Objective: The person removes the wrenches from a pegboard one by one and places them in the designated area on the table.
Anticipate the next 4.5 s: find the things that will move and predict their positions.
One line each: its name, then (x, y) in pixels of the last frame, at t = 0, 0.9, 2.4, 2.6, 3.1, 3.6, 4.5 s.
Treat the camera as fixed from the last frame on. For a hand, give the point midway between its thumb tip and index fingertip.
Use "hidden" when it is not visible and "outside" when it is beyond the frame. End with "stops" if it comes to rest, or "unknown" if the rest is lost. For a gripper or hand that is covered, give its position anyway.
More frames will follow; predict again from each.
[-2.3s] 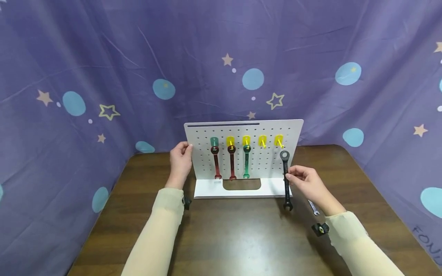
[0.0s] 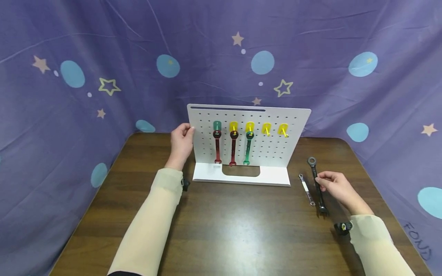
black wrench: (318, 186) (319, 192) stops
right hand: (311, 178) (311, 183) (312, 188) (312, 187) (311, 189) (311, 188) (312, 184)

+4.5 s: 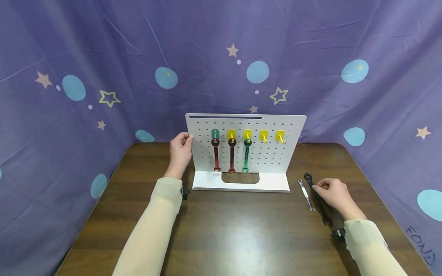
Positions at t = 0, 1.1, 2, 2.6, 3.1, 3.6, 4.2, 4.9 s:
right hand: (311, 188) (289, 176) (270, 168) (257, 163) (251, 159) (244, 155) (241, 156) (243, 158)

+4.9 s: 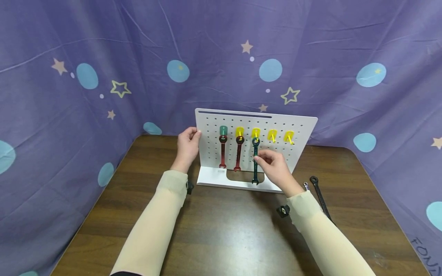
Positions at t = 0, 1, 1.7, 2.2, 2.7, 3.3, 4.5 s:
green wrench: (256, 161) (257, 163) (257, 163) (257, 163) (258, 163) (264, 166) (288, 175)
right hand: (249, 157) (251, 158) (251, 158) (251, 158) (252, 158) (259, 161) (282, 170)

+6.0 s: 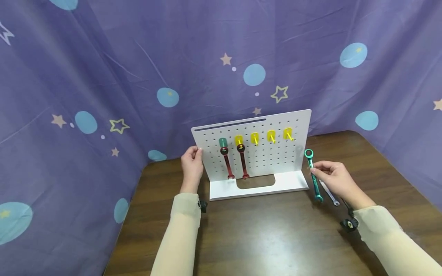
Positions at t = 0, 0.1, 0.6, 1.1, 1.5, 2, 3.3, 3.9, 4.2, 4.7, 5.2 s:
green wrench: (314, 176) (315, 176) (326, 178) (336, 179) (341, 181) (346, 182) (352, 188) (352, 189) stops
right hand: (306, 169) (307, 169) (318, 170) (329, 171) (334, 172) (337, 174) (341, 179) (342, 182) (341, 184) stops

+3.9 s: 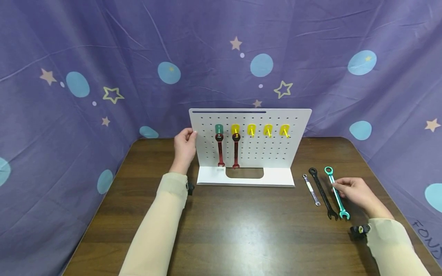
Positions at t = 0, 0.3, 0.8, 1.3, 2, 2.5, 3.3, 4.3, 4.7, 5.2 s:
right hand: (327, 185) (326, 186) (325, 188) (325, 188) (325, 189) (326, 189) (325, 173) (291, 169) (276, 166) (265, 163)

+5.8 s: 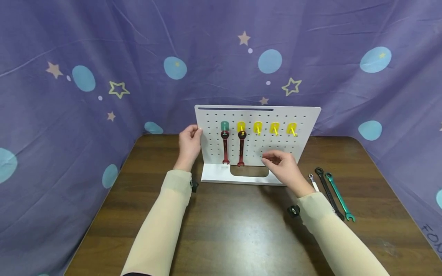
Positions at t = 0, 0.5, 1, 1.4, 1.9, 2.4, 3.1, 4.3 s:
red wrench: (242, 149) (242, 149) (242, 149) (242, 149) (241, 152) (243, 157) (244, 158) (248, 158)
right hand: (257, 158) (248, 154) (240, 150) (236, 150) (235, 153) (237, 156) (237, 157) (241, 157)

